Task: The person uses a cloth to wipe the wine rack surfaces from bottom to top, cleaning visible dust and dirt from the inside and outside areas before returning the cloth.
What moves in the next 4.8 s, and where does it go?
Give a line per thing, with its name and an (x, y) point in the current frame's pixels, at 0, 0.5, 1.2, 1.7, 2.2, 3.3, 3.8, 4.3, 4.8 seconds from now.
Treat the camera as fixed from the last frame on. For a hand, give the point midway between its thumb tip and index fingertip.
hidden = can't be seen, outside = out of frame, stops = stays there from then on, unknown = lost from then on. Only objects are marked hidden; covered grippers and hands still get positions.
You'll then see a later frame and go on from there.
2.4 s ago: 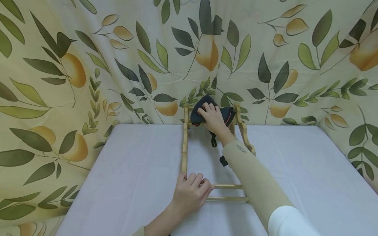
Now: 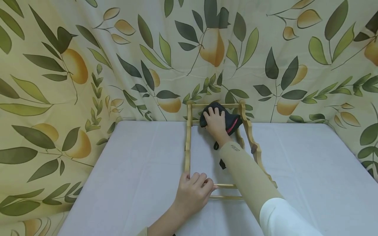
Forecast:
dark navy cloth with pink trim: (220, 118) (219, 118) (218, 118) (211, 116) (210, 116) (213, 109) (214, 92) (230, 77) (257, 90)
right hand: (210, 120) (209, 120) (208, 120) (203, 120) (202, 121) (206, 113) (206, 97) (219, 85) (245, 98)

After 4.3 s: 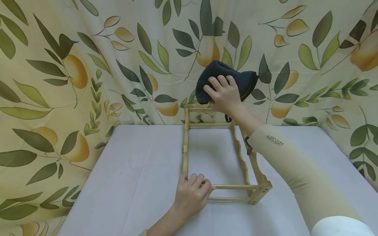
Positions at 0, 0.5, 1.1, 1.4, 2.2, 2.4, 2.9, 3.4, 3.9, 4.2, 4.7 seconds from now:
dark navy cloth with pink trim: (225, 81) (251, 93) (280, 103) (286, 108) (291, 112) stops
wooden wine rack: (218, 154) (218, 154) (219, 153) (219, 153) (217, 154) (216, 155) (212, 156) (207, 155) stops
left hand: (217, 186) (218, 186) (225, 190) (218, 193) (205, 192) (209, 195) (219, 198) (228, 198) (224, 191) (197, 167) (192, 164)
right hand: (215, 89) (239, 101) (269, 108) (274, 111) (281, 115) stops

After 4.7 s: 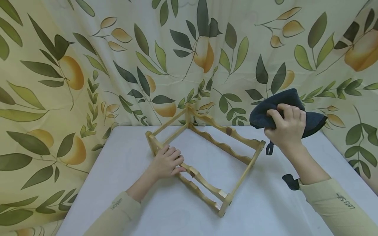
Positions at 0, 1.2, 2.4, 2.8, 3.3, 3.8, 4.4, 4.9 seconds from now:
dark navy cloth with pink trim: (286, 113) (288, 118) (273, 149) (246, 161) (243, 158) (243, 160) (238, 169) (235, 167)
wooden wine rack: (205, 156) (210, 145) (213, 141) stops
left hand: (190, 164) (212, 160) (192, 157) stops
right hand: (276, 115) (278, 119) (263, 154) (241, 167) (234, 164) (232, 163) (231, 173) (229, 171)

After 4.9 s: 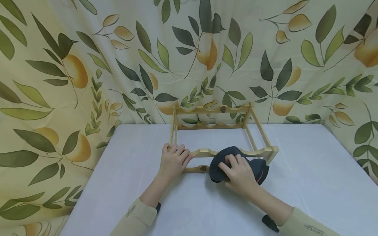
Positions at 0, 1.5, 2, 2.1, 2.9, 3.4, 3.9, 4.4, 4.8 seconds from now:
dark navy cloth with pink trim: (238, 166) (243, 167) (243, 172) (234, 176) (211, 172) (209, 171) (210, 172) (220, 173) (216, 174)
right hand: (232, 170) (236, 169) (237, 176) (230, 181) (205, 176) (203, 172) (205, 174) (212, 177) (209, 176)

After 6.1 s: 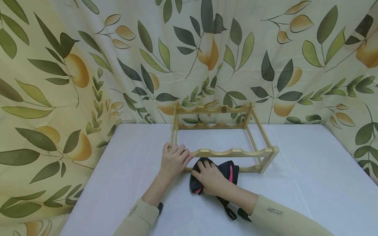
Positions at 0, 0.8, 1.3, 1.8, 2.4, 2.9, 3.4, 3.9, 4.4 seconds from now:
dark navy cloth with pink trim: (213, 174) (229, 182) (244, 157) (245, 113) (233, 108) (233, 115) (235, 115) (235, 116) (232, 118)
left hand: (196, 154) (197, 155) (196, 155) (197, 156) (195, 160) stops
right hand: (206, 178) (221, 187) (234, 165) (235, 120) (226, 113) (226, 120) (227, 121) (228, 122) (227, 125)

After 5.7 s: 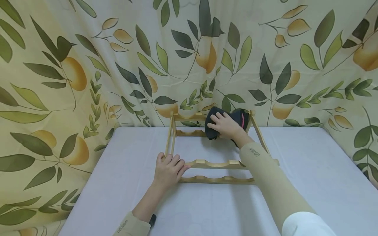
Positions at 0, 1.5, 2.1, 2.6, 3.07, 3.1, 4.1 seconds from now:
dark navy cloth with pink trim: (226, 123) (224, 126) (223, 129) (218, 121) (221, 108) (221, 107) (261, 104)
right hand: (219, 131) (217, 134) (218, 137) (213, 131) (216, 117) (217, 116) (251, 116)

